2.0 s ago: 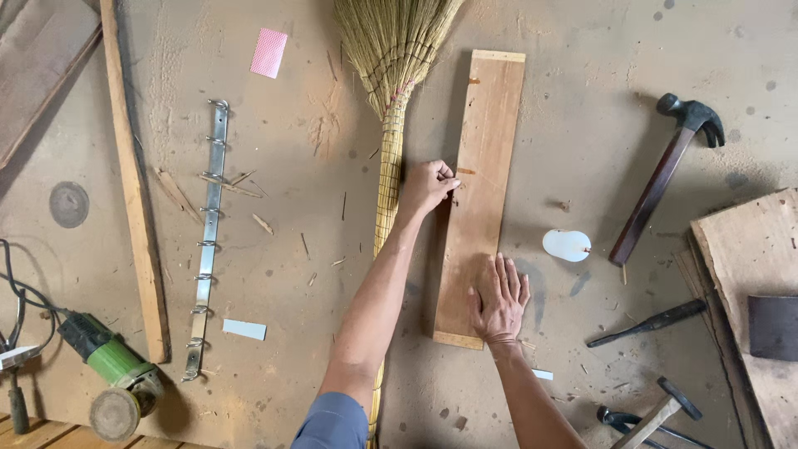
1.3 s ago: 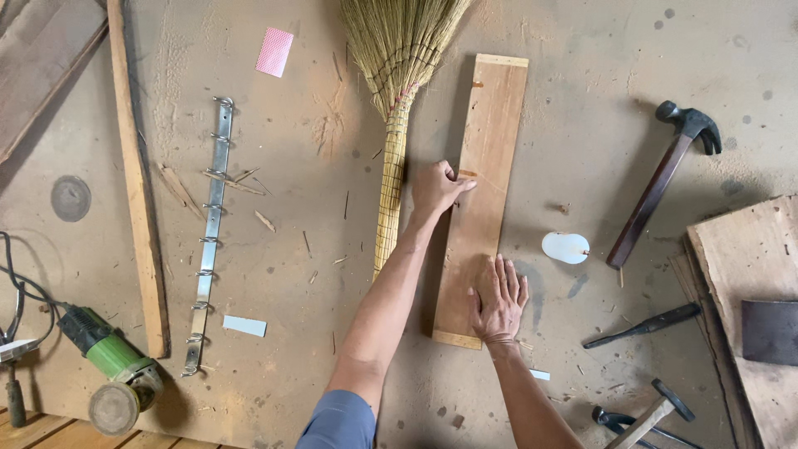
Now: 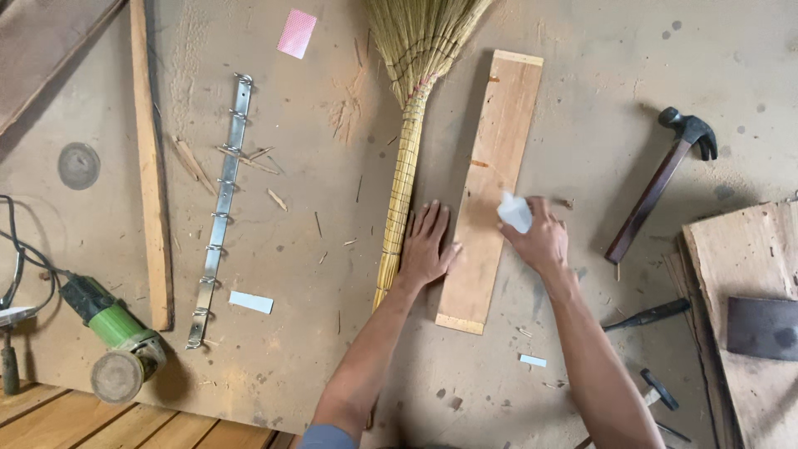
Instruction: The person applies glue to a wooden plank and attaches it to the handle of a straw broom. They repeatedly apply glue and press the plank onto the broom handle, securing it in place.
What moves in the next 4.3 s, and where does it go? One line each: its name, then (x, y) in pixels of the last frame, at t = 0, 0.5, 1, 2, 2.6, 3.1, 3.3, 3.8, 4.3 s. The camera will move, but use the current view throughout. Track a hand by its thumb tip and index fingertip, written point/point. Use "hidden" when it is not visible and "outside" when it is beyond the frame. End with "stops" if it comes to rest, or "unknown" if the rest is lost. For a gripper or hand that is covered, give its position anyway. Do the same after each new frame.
white plastic glue bottle: (515, 213) (503, 201) (500, 198) (562, 231) stops
left hand: (461, 243)/(449, 209) (463, 246)/(455, 215) (461, 245)/(455, 216) (502, 280)/(453, 232) (496, 281)/(458, 231) (364, 163)/(355, 145) (350, 137)/(344, 123) (353, 119)/(353, 108) (346, 129)/(345, 127)
right hand: (503, 227)/(525, 205) (494, 214)/(510, 193) (492, 213)/(509, 191) (540, 231)/(578, 233) (533, 234)/(577, 232) stops

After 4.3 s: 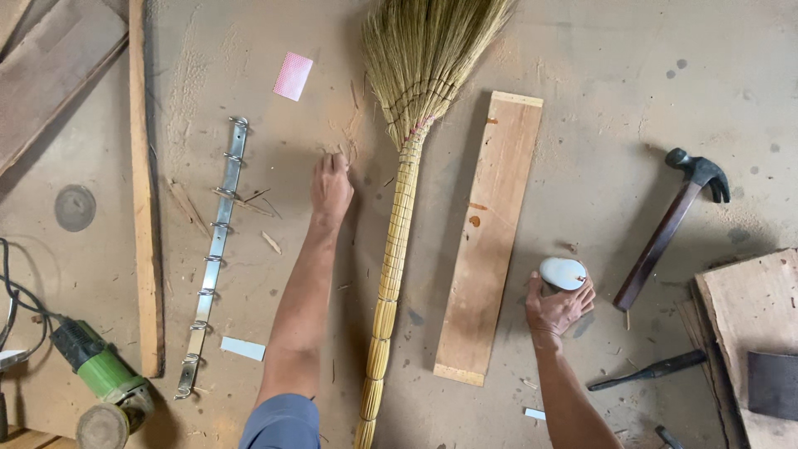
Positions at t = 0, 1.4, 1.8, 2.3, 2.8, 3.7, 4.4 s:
left hand: (342, 169)/(342, 168) (413, 152)/(412, 153) (491, 145)/(482, 145) (483, 134)/(478, 140) (484, 143)/(477, 140) (495, 138)/(481, 141) (483, 148)/(479, 140)

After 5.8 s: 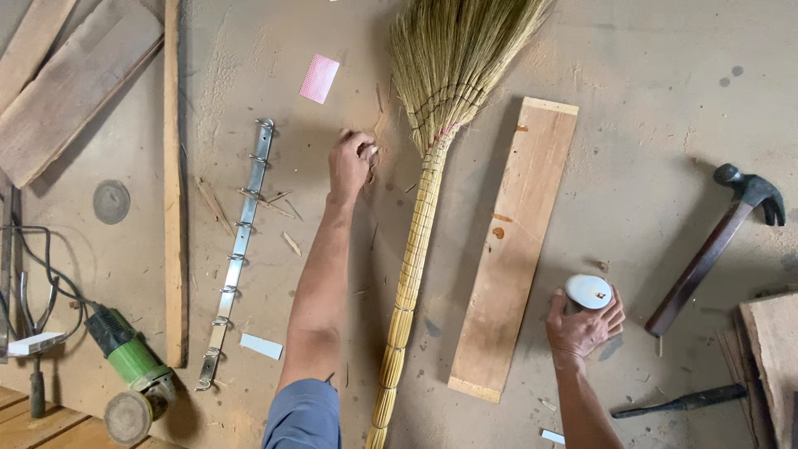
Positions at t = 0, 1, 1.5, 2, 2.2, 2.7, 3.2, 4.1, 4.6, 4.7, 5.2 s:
left hand: (376, 148)/(374, 142) (509, 154)/(503, 154) (512, 151)/(504, 146) (511, 145)/(502, 152) (510, 151)/(503, 149) (381, 149)/(365, 127) (367, 141)/(384, 106) (371, 158)/(382, 135) (381, 137)/(376, 142) (382, 137)/(376, 139) (509, 148)/(502, 149)

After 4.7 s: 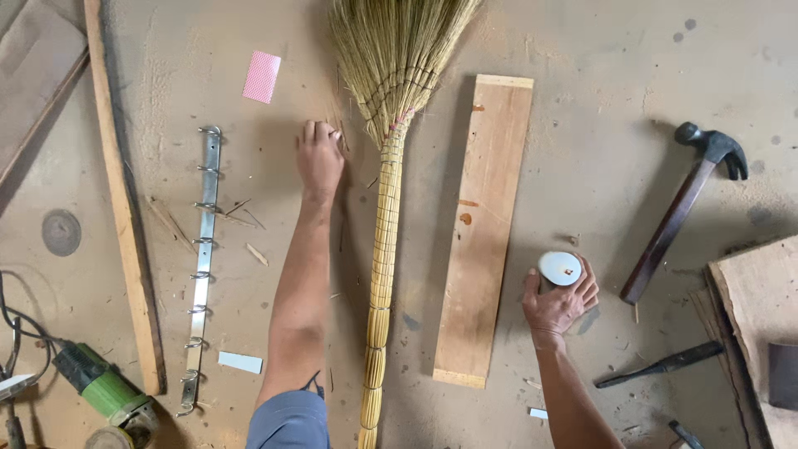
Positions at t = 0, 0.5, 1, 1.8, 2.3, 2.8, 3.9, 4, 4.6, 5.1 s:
white plastic glue bottle: (560, 269) (558, 269) (556, 269) (558, 270) (557, 268) (561, 269) (509, 163) (510, 161) (508, 157) (566, 237)
left hand: (338, 132)/(331, 135) (469, 130)/(463, 132) (478, 135)/(467, 135) (477, 118)/(464, 134) (472, 129)/(464, 136) (463, 120)/(463, 129) (461, 195)/(464, 177) (461, 194)/(464, 177) (461, 194)/(464, 177) (455, 188)/(462, 172)
right hand: (533, 274)/(575, 259) (532, 277)/(574, 258) (532, 274)/(573, 258) (535, 274)/(574, 257) (532, 276)/(573, 257) (536, 273)/(582, 260) (501, 176)/(524, 159) (506, 176)/(525, 158) (502, 173)/(523, 154) (539, 247)/(573, 229)

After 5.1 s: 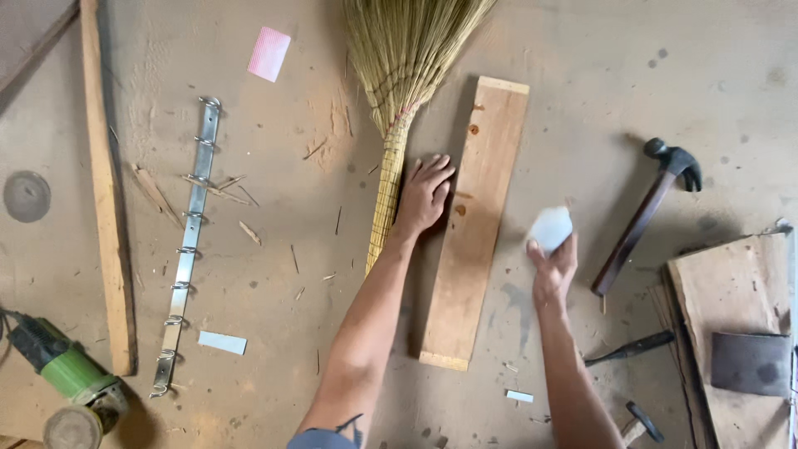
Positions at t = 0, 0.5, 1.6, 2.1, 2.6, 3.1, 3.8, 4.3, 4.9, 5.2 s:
white plastic glue bottle: (550, 231) (568, 268) stops
left hand: (450, 181)/(456, 167) (323, 165)/(313, 140) (319, 174)/(302, 151) (319, 162)/(319, 147) (314, 160)/(336, 137) (330, 138)/(331, 137) (466, 126)/(460, 128) (473, 131)/(464, 129) (468, 137)/(462, 133) (471, 128)/(461, 136)
right hand: (525, 239)/(555, 224) (541, 261)/(589, 266) (545, 263)/(583, 265) (546, 263)/(584, 265) (544, 262)/(583, 263) (543, 262)/(587, 264) (536, 263)/(581, 263) stops

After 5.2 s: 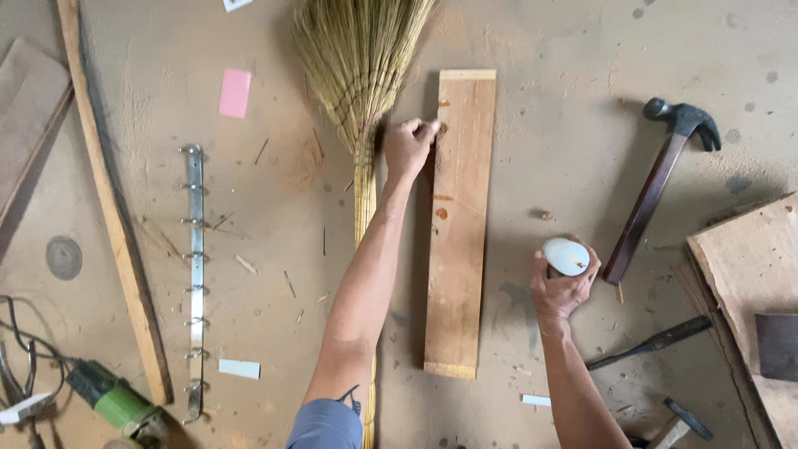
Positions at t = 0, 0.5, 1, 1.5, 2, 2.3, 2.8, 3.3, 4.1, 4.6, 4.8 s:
light wooden plank with end strips: (460, 222) (460, 222) (460, 214) (478, 208) (483, 228) (494, 230) (474, 215) (472, 212) (467, 208) (467, 208) (468, 217)
left hand: (441, 128)/(434, 137) (489, 375)/(420, 328) (472, 375)/(418, 341) (338, 353)/(325, 330) (320, 206)/(298, 181) (329, 170)/(308, 140) (318, 184)/(317, 167) (432, 290)/(432, 290) (437, 290)/(430, 285) (423, 317)/(425, 297) (441, 340)/(431, 307)
right hand: (538, 256)/(584, 250) (540, 251)/(593, 244) (493, 317)/(500, 297) (489, 339)/(493, 321) (490, 351)/(487, 358) (502, 355)/(492, 349) (474, 348)/(473, 355) (471, 334)/(474, 341) (468, 327)/(469, 324) stops

